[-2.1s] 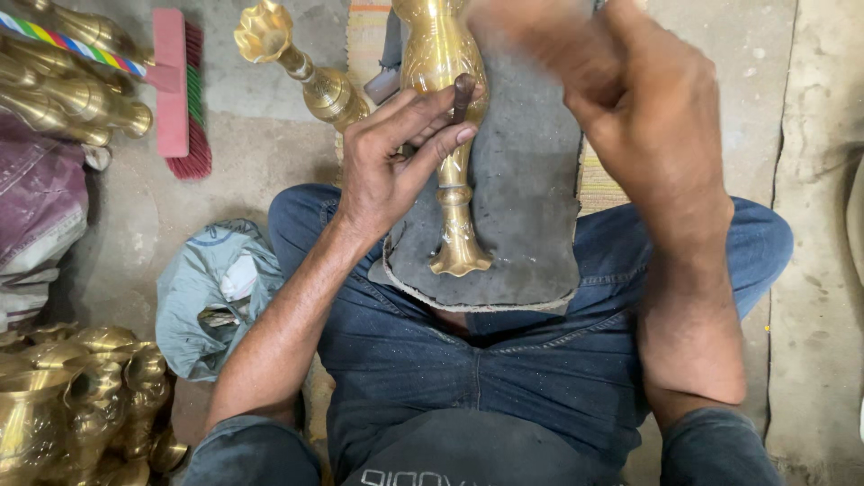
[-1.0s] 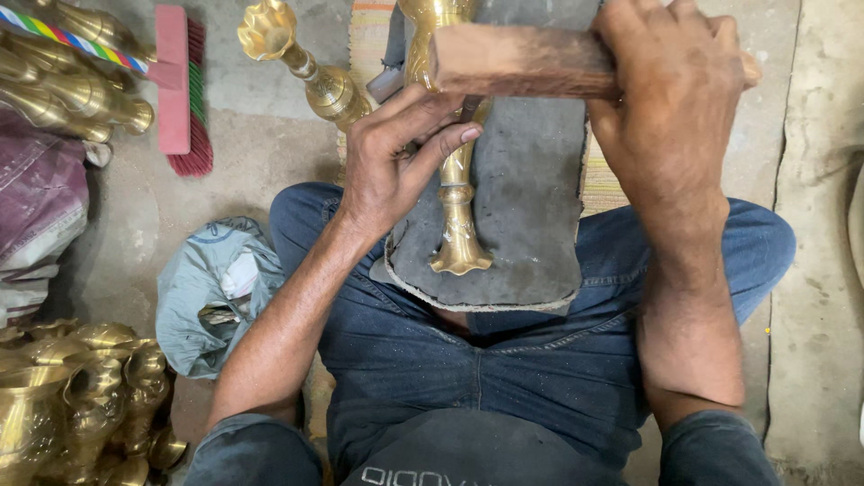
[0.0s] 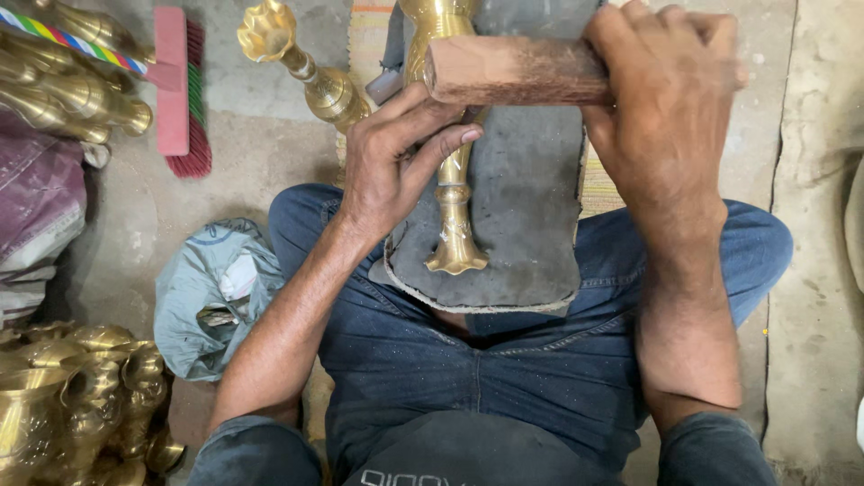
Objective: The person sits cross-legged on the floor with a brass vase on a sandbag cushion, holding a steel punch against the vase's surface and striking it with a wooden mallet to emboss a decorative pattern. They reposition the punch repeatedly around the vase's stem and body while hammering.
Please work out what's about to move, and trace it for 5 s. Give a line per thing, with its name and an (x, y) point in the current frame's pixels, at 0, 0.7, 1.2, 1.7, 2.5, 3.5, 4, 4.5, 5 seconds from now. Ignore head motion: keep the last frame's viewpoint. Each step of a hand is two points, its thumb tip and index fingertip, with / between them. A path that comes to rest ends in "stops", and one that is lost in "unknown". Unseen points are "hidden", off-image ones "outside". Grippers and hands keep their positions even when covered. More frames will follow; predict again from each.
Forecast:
wooden mallet block: (574, 72) (519, 38) (465, 27) (487, 33) (551, 63) (574, 72) (568, 71) (577, 75) (572, 90)
steel punch: (471, 115) (406, 97) (404, 119) (410, 120) hidden hidden hidden hidden hidden
left hand: (471, 138)/(470, 89) (419, 93)/(415, 50) (413, 110)/(404, 77) (428, 122)/(410, 92) (445, 144)/(420, 129) (451, 141)/(418, 118) (444, 139)/(426, 127) (452, 140)/(418, 121) (443, 143)/(424, 130)
right hand: (588, 93)/(601, 56) (472, 87)/outside (433, 94)/outside (445, 96)/outside (596, 64)/(579, 15) (628, 94)/(621, 50) (634, 88)/(629, 46) (637, 90)/(632, 54) (638, 95)/(631, 61)

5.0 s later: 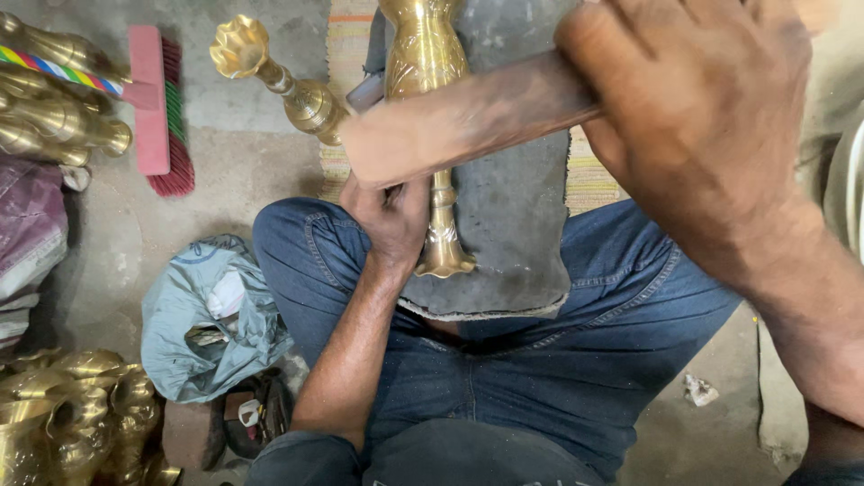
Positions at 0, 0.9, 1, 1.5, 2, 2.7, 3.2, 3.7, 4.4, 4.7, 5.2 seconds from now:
wooden mallet block: (547, 92) (555, 78) (555, 65) (552, 80) (555, 67) (563, 66) (600, 60) (576, 86) (572, 72) (586, 86) (588, 72)
steel punch: hidden hidden (404, 132) (406, 133) (408, 133) (411, 125) (415, 128) (422, 124) (431, 119) (433, 116) (436, 110)
left hand: (425, 150)/(405, 138) (435, 142)/(408, 128) (433, 141)/(408, 126) (433, 137)/(410, 121) (434, 139)/(413, 122) (433, 138)/(412, 124) (437, 140)/(412, 113) (441, 136)/(421, 118) (445, 134)/(426, 114) (450, 131)/(431, 107) (453, 131)/(438, 102)
right hand: (612, 95)/(603, 62) (615, 91)/(611, 63) (613, 92)/(609, 64) (612, 91)/(607, 63) (619, 89)/(614, 66) (619, 104)/(616, 74) (624, 97)/(623, 65) (628, 107)/(627, 79) (620, 107)/(628, 78) (630, 105)/(624, 71) (625, 101)/(625, 70)

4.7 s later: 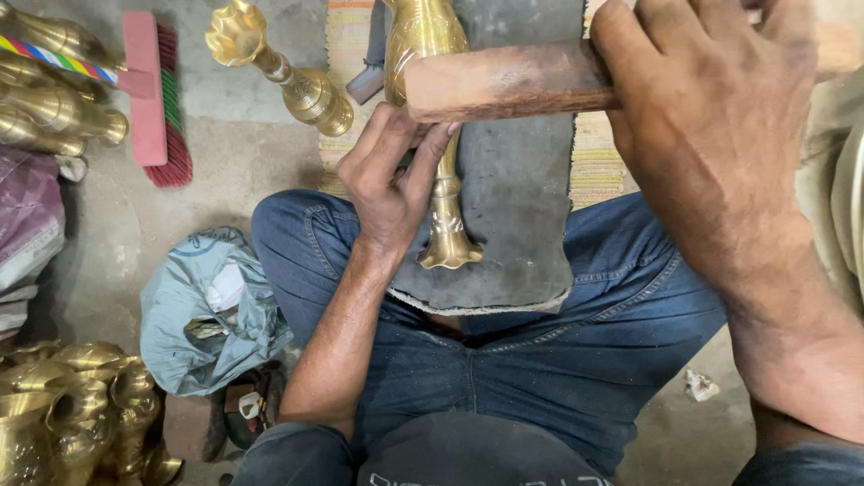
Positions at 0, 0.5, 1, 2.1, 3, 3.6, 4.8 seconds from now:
wooden mallet block: (594, 76) (597, 61) (589, 34) (592, 59) (574, 33) (597, 26) (612, 27)
steel punch: (435, 106) (439, 100) (442, 95) (445, 103) (448, 87) (447, 103) (441, 90)
left hand: (452, 122)/(433, 96) (455, 121)/(440, 91) (456, 119)/(437, 90) (460, 115)/(438, 76) (461, 118)/(440, 78) (461, 124)/(448, 82) (457, 120)/(437, 79)
right hand: (639, 95)/(634, 60) (634, 91)/(635, 58) (620, 85)/(634, 42) (629, 94)/(639, 65) (609, 80)/(624, 30) (627, 70)/(631, 20) (618, 72)/(636, 47)

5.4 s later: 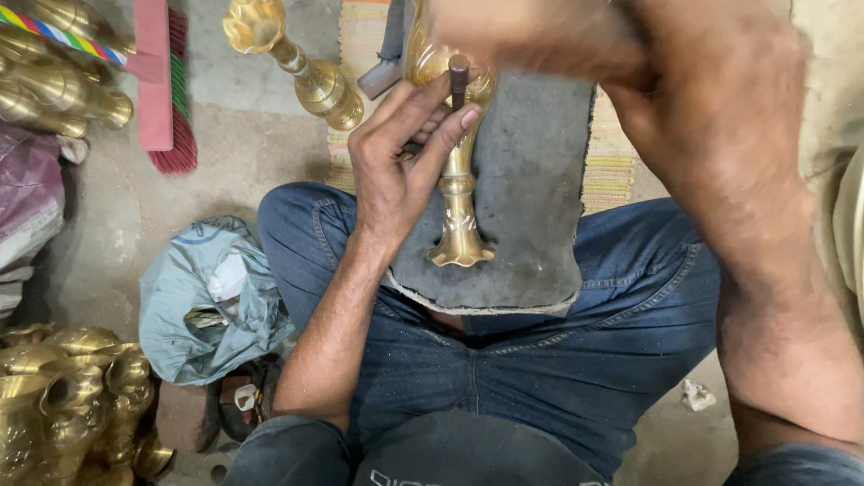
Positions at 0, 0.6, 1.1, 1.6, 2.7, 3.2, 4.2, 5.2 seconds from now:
wooden mallet block: (594, 38) (588, 49) (599, 65) (605, 60) (611, 18) (587, 49) (567, 34) (586, 23)
steel punch: (458, 88) (461, 87) (461, 97) (461, 94) (472, 99) (471, 101) (464, 103) (465, 96)
left hand: (474, 116)/(457, 78) (476, 120)/(463, 75) (473, 119)/(460, 70) (474, 118)/(464, 79) (477, 133)/(474, 85) (475, 134)/(471, 93) (473, 134)/(470, 85) (473, 129)/(464, 83)
right hand: (628, 92)/(648, 56) (628, 84)/(647, 53) (625, 70)/(659, 51) (612, 69)/(647, 51) (572, 51)/outside (593, 62)/(608, 31) (581, 61)/(602, 29) (609, 56)/(619, 4)

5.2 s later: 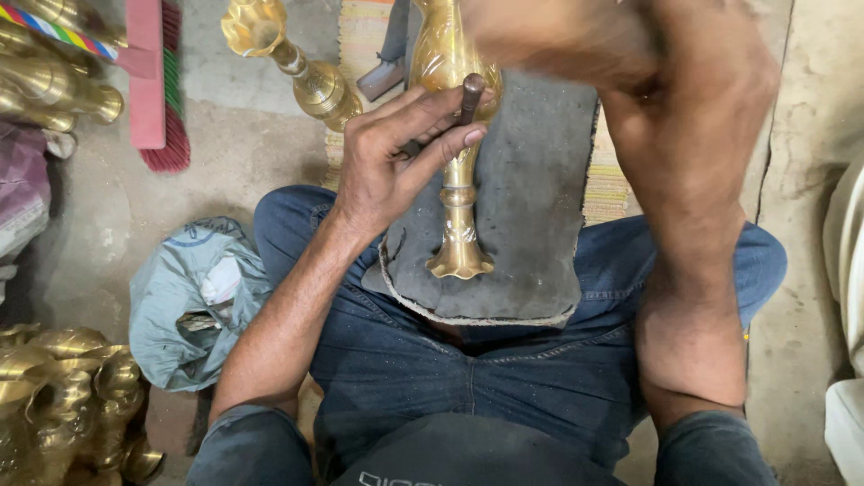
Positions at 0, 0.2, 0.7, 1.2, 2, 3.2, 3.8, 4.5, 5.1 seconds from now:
wooden mallet block: (594, 38) (600, 62) (598, 68) (592, 65) (613, 38) (516, 43) (573, 67) (595, 68) (710, 83)
steel punch: (468, 104) (468, 106) (468, 107) (468, 108) (468, 106) (564, 280) (584, 289) (516, 130) (525, 120)
engraved brass vase: (456, 123) (456, 123) (456, 123) (456, 123) (456, 123) (460, 121) (506, 140) stops
left hand: (475, 138)/(468, 91) (475, 142)/(470, 99) (474, 138)/(469, 91) (475, 139)/(474, 99) (472, 141)/(477, 90) (541, 290)/(573, 263) (565, 304)/(587, 274) (517, 165)/(522, 116) (519, 155)/(524, 105)
right hand: (616, 71)/(629, 22) (612, 70)/(625, 44) (614, 68)/(623, 52) (598, 74)/(613, 56) (596, 75)/(617, 19) (459, 105)/outside (516, 123)/outside (551, 94)/outside (665, 123)/(703, 72)

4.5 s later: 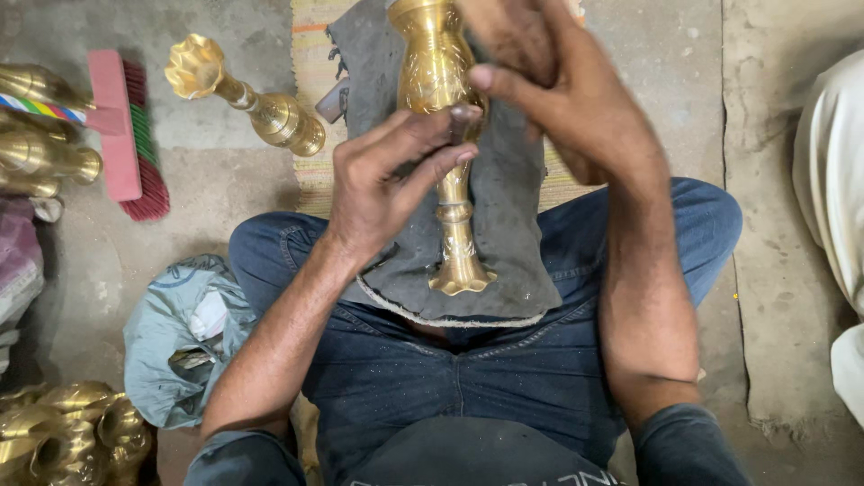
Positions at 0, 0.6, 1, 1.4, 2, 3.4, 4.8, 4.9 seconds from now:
wooden mallet block: (527, 57) (627, 52) (619, 93) (615, 95) (629, 73) (657, 66) (662, 69) (603, 95)
steel punch: (459, 127) (466, 116) (476, 118) (475, 121) (474, 117) (478, 113) (477, 117) (471, 122)
left hand: (467, 160)/(461, 113) (468, 151)/(460, 102) (477, 152)/(472, 103) stops
right hand: (487, 87)/outside (597, 97)/(614, 43) (626, 101)/(654, 77) (613, 107)/(634, 83) (635, 102)/(666, 85) (652, 95)/(678, 85) (606, 106)/(637, 41) (617, 111)/(641, 72)

